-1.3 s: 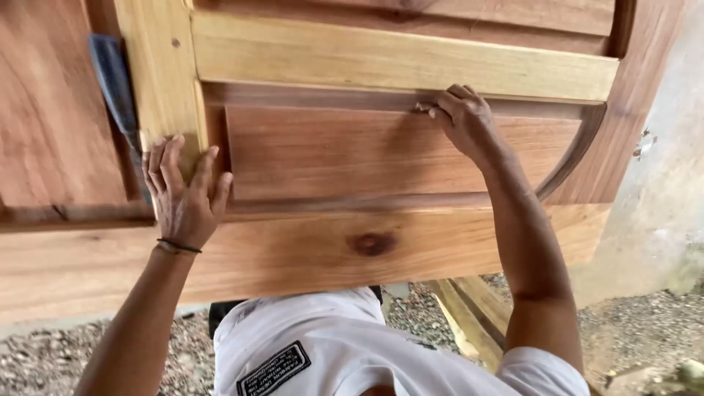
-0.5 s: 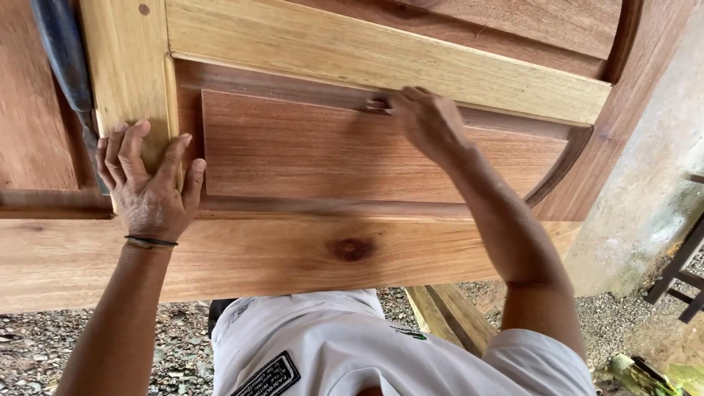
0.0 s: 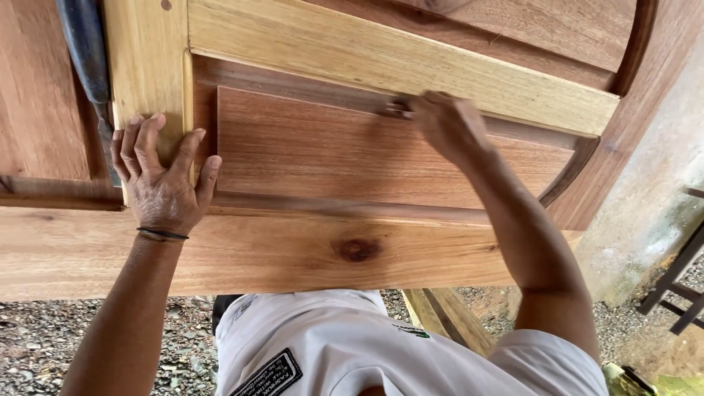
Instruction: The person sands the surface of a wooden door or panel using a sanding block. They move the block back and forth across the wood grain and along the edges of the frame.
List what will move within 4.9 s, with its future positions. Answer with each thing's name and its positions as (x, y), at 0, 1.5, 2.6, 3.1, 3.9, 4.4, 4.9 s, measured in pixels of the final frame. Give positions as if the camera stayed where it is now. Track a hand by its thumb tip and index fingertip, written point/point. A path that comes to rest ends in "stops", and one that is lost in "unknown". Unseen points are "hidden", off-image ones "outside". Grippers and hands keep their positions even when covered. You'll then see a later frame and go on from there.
small sandpaper-wrapped sanding block: (399, 108) (349, 105) (262, 83) (512, 134) (204, 73) (430, 132) (250, 175)
left hand: (218, 155)/(200, 130) (216, 159)/(198, 137) (231, 158)/(212, 132) (231, 156)/(213, 134) (237, 147)/(205, 121) (251, 89)/(238, 71) (67, 131)/(61, 117)
right hand: (414, 105)/(406, 103) (355, 108)/(356, 108) (264, 90)/(279, 97) (527, 134)/(529, 141) (225, 83)/(229, 84) (429, 132)/(440, 151) (239, 173)/(247, 172)

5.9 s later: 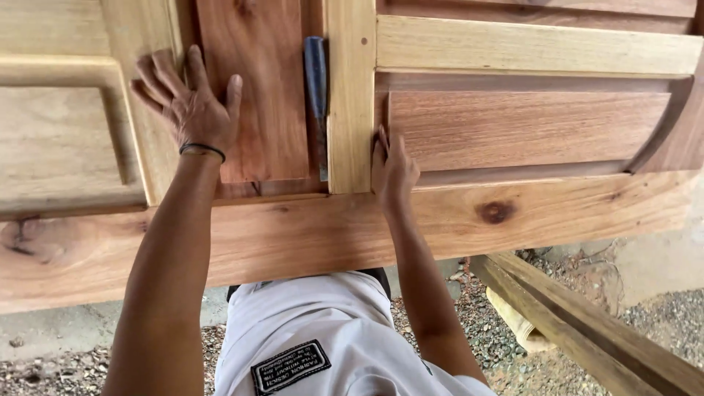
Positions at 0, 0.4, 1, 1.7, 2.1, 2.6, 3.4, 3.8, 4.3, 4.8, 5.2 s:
small sandpaper-wrapped sanding block: (380, 141) (382, 84) (381, 130) (380, 90) (382, 105) (377, 93) (380, 82) (381, 129) (379, 90) (380, 90) (380, 99)
right hand: (380, 143)/(387, 131) (383, 89)/(391, 98) (383, 135)/(383, 128) (383, 98)/(382, 94) (385, 102)/(381, 101) (379, 93)/(375, 89) (383, 86)/(371, 97) (383, 127)/(378, 126) (384, 84)/(378, 107) (388, 93)/(384, 96) (385, 95)/(378, 112)

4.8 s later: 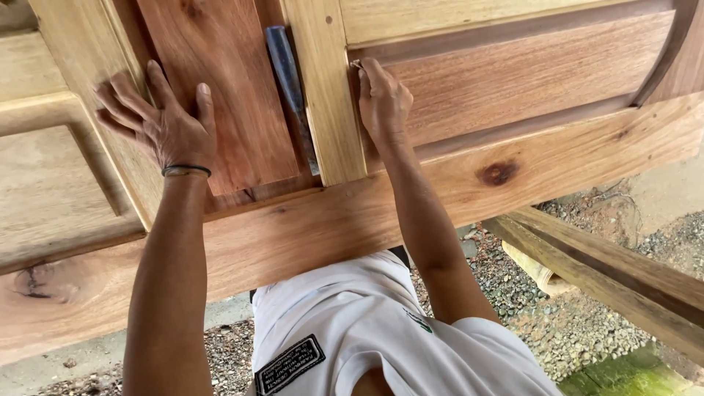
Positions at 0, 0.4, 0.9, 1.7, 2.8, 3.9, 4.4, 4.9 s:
small sandpaper-wrapped sanding block: (357, 68) (358, 78) (377, 108) (362, 145) (359, 102) (357, 146) (359, 142) (358, 123)
left hand: (202, 84)/(149, 64) (202, 84)/(150, 63) (203, 85)/(150, 64) (202, 82)/(150, 64) (203, 82)/(148, 61) (191, 105)/(139, 79) (191, 106)/(141, 80) (190, 96)/(137, 70)
right hand: (367, 70)/(362, 74) (363, 74)/(360, 93) (376, 108)/(378, 99) (371, 164)/(367, 139) (371, 133)/(367, 103) (367, 177)/(358, 150) (366, 165)/(361, 138) (367, 153)/(362, 123)

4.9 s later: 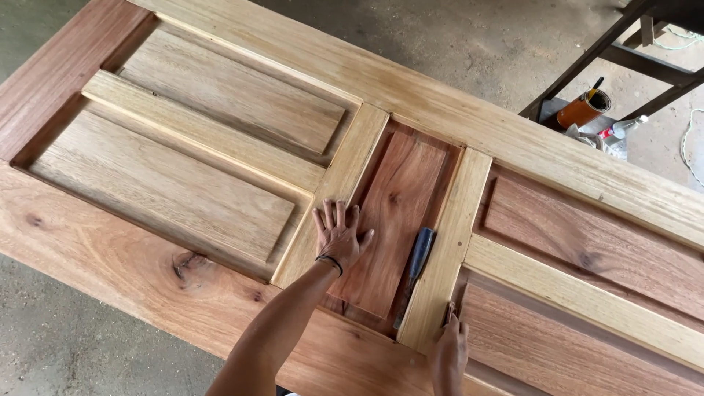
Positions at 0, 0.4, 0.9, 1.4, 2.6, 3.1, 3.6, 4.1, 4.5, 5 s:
small sandpaper-wrapped sanding block: (450, 314) (450, 317) (450, 307) (454, 314) (468, 286) (490, 326) (474, 317) (454, 345) (450, 358) (454, 360)
left hand: (371, 232)/(355, 206) (371, 234)/(355, 209) (370, 231)/(356, 206) (376, 236)/(367, 210) (382, 233)/(364, 209) (376, 243)/(368, 219) (376, 326)/(347, 308) (370, 328)/(349, 318) stops
right hand: (446, 339)/(452, 316) (446, 335)/(453, 309) (445, 326)/(451, 300) (444, 335)/(457, 310) (463, 302)/(462, 289) (491, 339)/(489, 344) (470, 308)/(473, 318) (452, 340)/(456, 342) (444, 353)/(466, 359) (450, 360)/(460, 364)

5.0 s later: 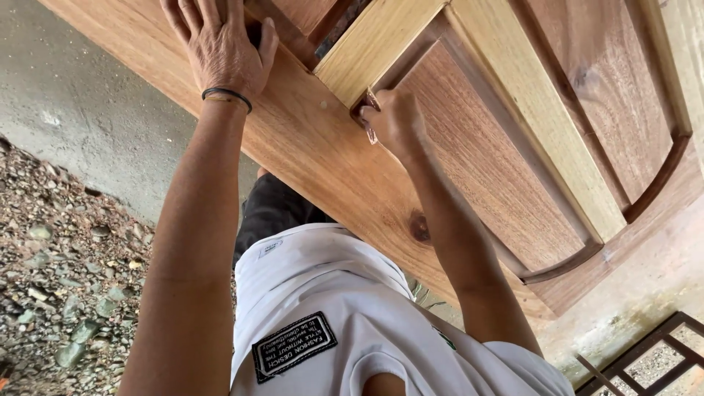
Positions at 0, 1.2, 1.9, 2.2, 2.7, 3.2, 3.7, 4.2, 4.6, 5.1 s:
small sandpaper-wrapped sanding block: (370, 116) (382, 82) (361, 105) (361, 108) (362, 111) (374, 96) (377, 91) (373, 93) (359, 111) (369, 107)
right hand: (365, 115)/(375, 122) (391, 78)/(384, 77) (358, 110)/(369, 109) (358, 106)/(369, 108) (366, 106)/(366, 107) (376, 94)/(377, 95) (383, 88)/(383, 92) (382, 92)/(379, 93) (366, 104)/(366, 109) (367, 107)/(375, 105)

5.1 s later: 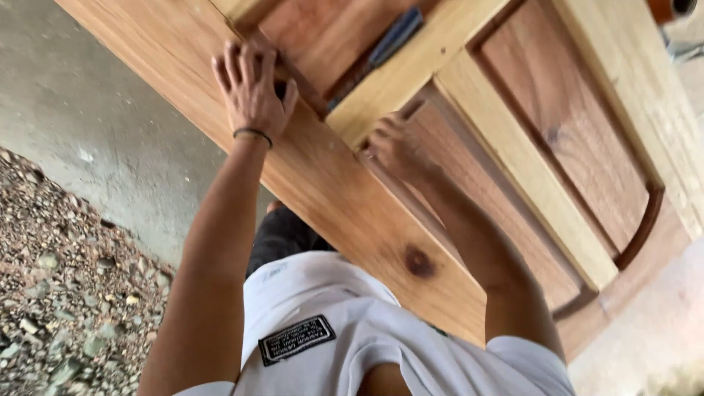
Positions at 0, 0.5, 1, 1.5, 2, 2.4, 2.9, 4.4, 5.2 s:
right hand: (367, 149)/(374, 148) (383, 133)/(382, 143) (372, 140)/(378, 139) (361, 158)/(370, 155) (364, 162)/(370, 154) (362, 154)/(371, 158) (357, 157)/(364, 157) (362, 151)/(371, 154) (383, 147)/(371, 151)

